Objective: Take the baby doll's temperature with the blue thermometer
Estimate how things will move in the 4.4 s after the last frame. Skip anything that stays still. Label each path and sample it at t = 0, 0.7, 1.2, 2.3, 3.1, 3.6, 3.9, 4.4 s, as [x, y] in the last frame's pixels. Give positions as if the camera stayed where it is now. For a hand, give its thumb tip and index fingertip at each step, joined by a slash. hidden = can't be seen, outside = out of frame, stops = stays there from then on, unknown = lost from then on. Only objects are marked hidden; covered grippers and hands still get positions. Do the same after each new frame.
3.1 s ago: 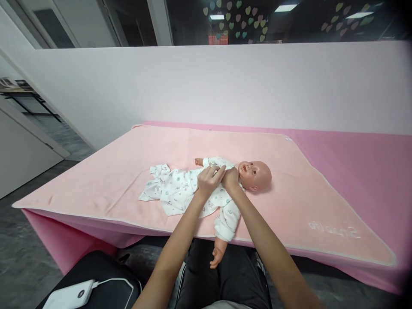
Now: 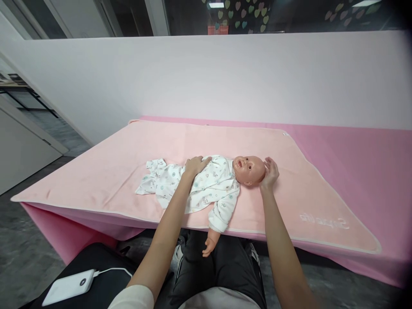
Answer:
right hand: [267, 160]/[264, 158] [270, 160]/[270, 158] [267, 162]/[260, 163] [275, 163]/[267, 161] [267, 161]/[259, 161] [276, 163]/[269, 161] [264, 161]/[255, 161] [266, 161]/[255, 162]

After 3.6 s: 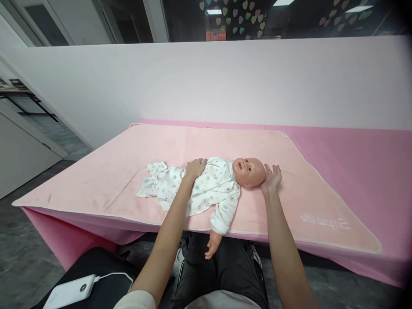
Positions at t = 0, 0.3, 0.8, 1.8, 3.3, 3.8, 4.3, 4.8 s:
blue thermometer: hidden hidden hidden hidden hidden hidden [227, 157] [235, 171]
left hand: [207, 159]/[205, 165] [207, 159]/[205, 164] [207, 159]/[205, 164] [232, 182]/[227, 175] [217, 155]/[216, 161] [212, 155]/[212, 161] [212, 154]/[213, 160] [217, 158]/[216, 159]
right hand: [276, 164]/[269, 163] [264, 163]/[256, 163] [266, 163]/[256, 163] [264, 163]/[255, 163] [265, 164]/[257, 164] [230, 166]/[226, 165] [238, 153]/[235, 153] [255, 176]/[256, 172]

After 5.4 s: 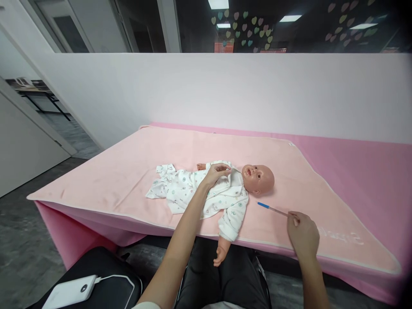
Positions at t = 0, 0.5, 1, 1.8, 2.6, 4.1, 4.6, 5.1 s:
left hand: [232, 172]/[231, 170] [224, 163]/[225, 162] [235, 177]/[236, 175] [236, 184]/[236, 177] [233, 176]/[235, 177] [233, 183]/[235, 176] [223, 185]/[226, 182] [222, 188]/[222, 187]
right hand: [292, 216]/[290, 214] [234, 187]/[229, 185] [237, 183]/[234, 179] [238, 181]/[234, 175] [238, 181]/[234, 178] [237, 181]/[235, 176] [237, 182]/[235, 176] [227, 188]/[224, 185]

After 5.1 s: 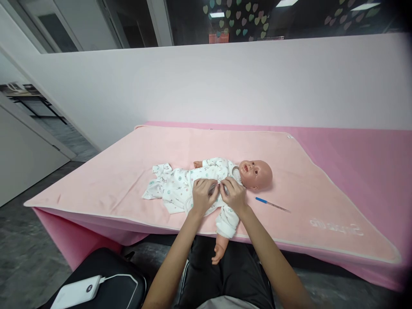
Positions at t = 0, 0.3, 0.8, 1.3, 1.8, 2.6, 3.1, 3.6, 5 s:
left hand: [217, 186]/[218, 184] [218, 186]/[218, 184] [219, 186]/[218, 184] [219, 186]/[219, 185] [220, 186]/[219, 185] [218, 188]/[218, 185] [216, 185]/[215, 184] [212, 189]/[216, 183] [204, 191]/[205, 187]
right hand: [223, 185]/[220, 182] [224, 184]/[220, 181] [225, 184]/[220, 180] [223, 185]/[220, 182] [222, 185]/[220, 184] [222, 183]/[220, 183] [222, 183]/[220, 182] [224, 182]/[222, 181] [212, 187]/[212, 188]

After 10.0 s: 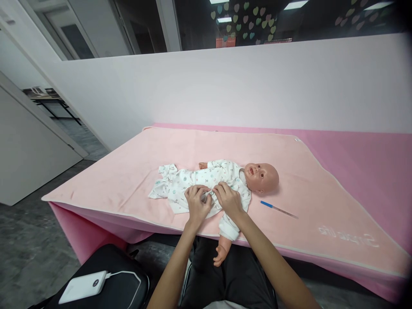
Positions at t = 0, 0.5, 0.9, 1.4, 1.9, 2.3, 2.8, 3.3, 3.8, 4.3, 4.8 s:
blue thermometer: [279, 209] [279, 209] [279, 209] [279, 209] [279, 209] [278, 213] [265, 211] [299, 214] [262, 217] [301, 228] [267, 222]
left hand: [208, 194]/[211, 192] [207, 192]/[205, 202] [217, 196]/[217, 193] [215, 193]/[211, 194] [199, 194]/[197, 186] [184, 193]/[184, 189] [200, 196]/[202, 190] [194, 195]/[196, 189] [201, 197]/[202, 192] stops
right hand: [214, 190]/[216, 189] [216, 191]/[217, 192] [221, 186]/[220, 187] [227, 186]/[225, 185] [267, 203]/[268, 196] [287, 220]/[287, 220] [286, 206]/[295, 232] [285, 204]/[296, 231] [281, 201]/[293, 230] [279, 203]/[292, 231] [277, 198]/[285, 225]

